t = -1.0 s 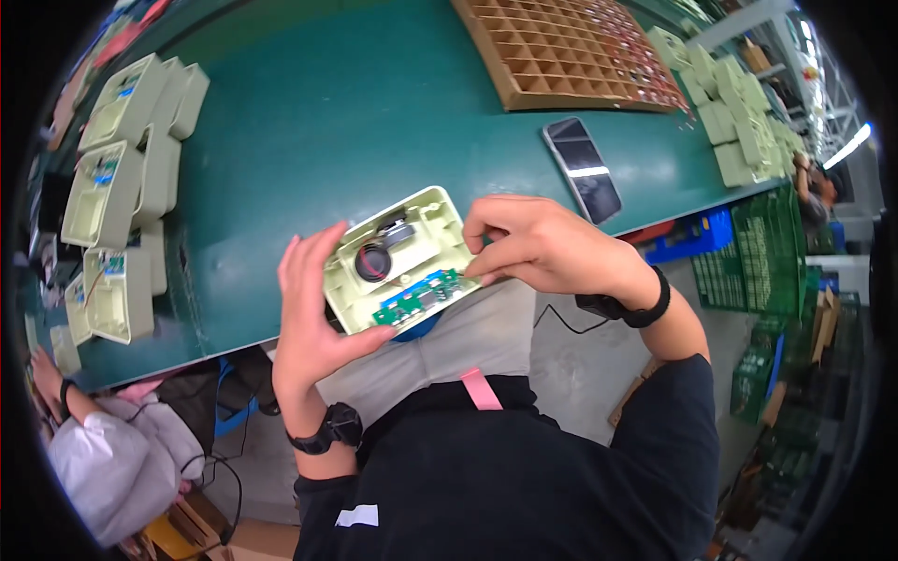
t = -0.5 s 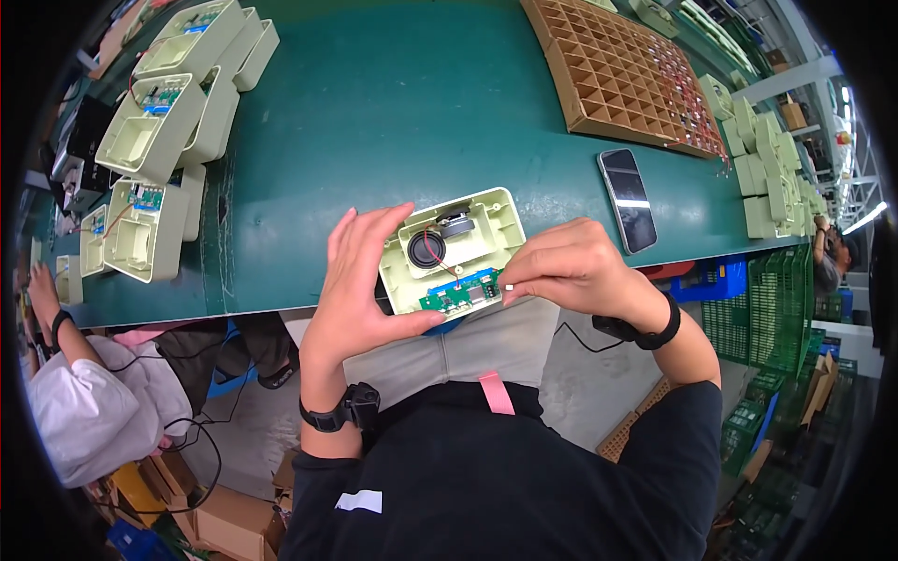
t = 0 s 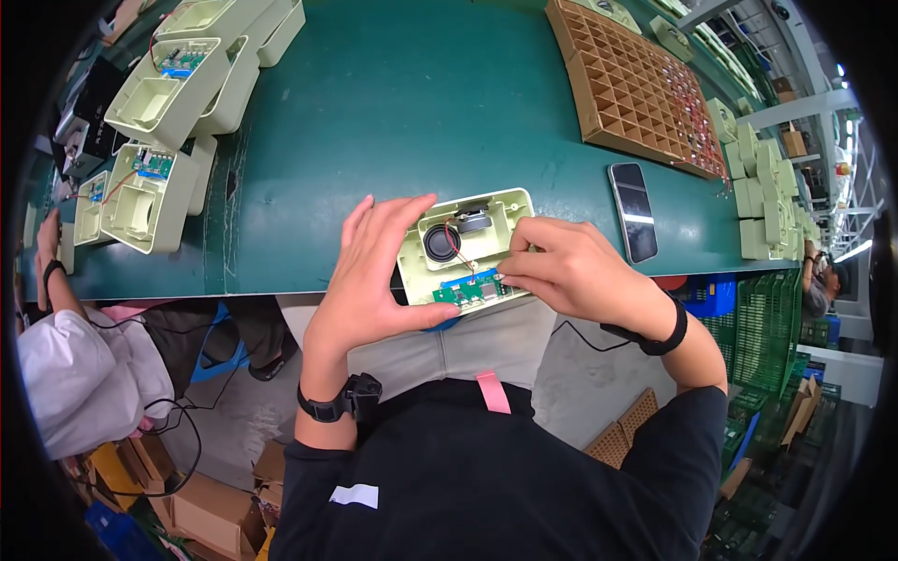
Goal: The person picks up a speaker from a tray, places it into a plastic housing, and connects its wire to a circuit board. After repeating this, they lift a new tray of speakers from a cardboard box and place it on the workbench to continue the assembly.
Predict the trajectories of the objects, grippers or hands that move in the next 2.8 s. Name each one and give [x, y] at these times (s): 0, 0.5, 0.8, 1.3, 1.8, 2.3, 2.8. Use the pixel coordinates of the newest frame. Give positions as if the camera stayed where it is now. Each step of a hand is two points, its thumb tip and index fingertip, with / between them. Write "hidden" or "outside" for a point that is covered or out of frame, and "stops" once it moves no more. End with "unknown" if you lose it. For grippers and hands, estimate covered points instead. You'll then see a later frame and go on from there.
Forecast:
pale green plastic housing with speakers and circuit board: [467, 252] [410, 279] [440, 286] outside stops
pale green plastic housing with circuit board and red wire: [144, 198] [144, 198] [144, 198] [195, 235] [435, 237] [439, 217] [439, 217]
small black speaker with red wire: hidden hidden hidden hidden hidden [698, 140] [519, 316]
left hand: [452, 313]/[432, 199] [455, 303]/[433, 196] [219, 238]/[166, 213] [205, 314]/[191, 304] [370, 296]/[384, 281] [364, 257]/[350, 205] [504, 342]/[521, 276]
right hand: [514, 283]/[514, 272] [512, 274]/[514, 264] [491, 297]/[489, 268] [645, 78]/[667, 94] [681, 149]/[693, 160] [709, 130]/[711, 141] [562, 296]/[575, 307]

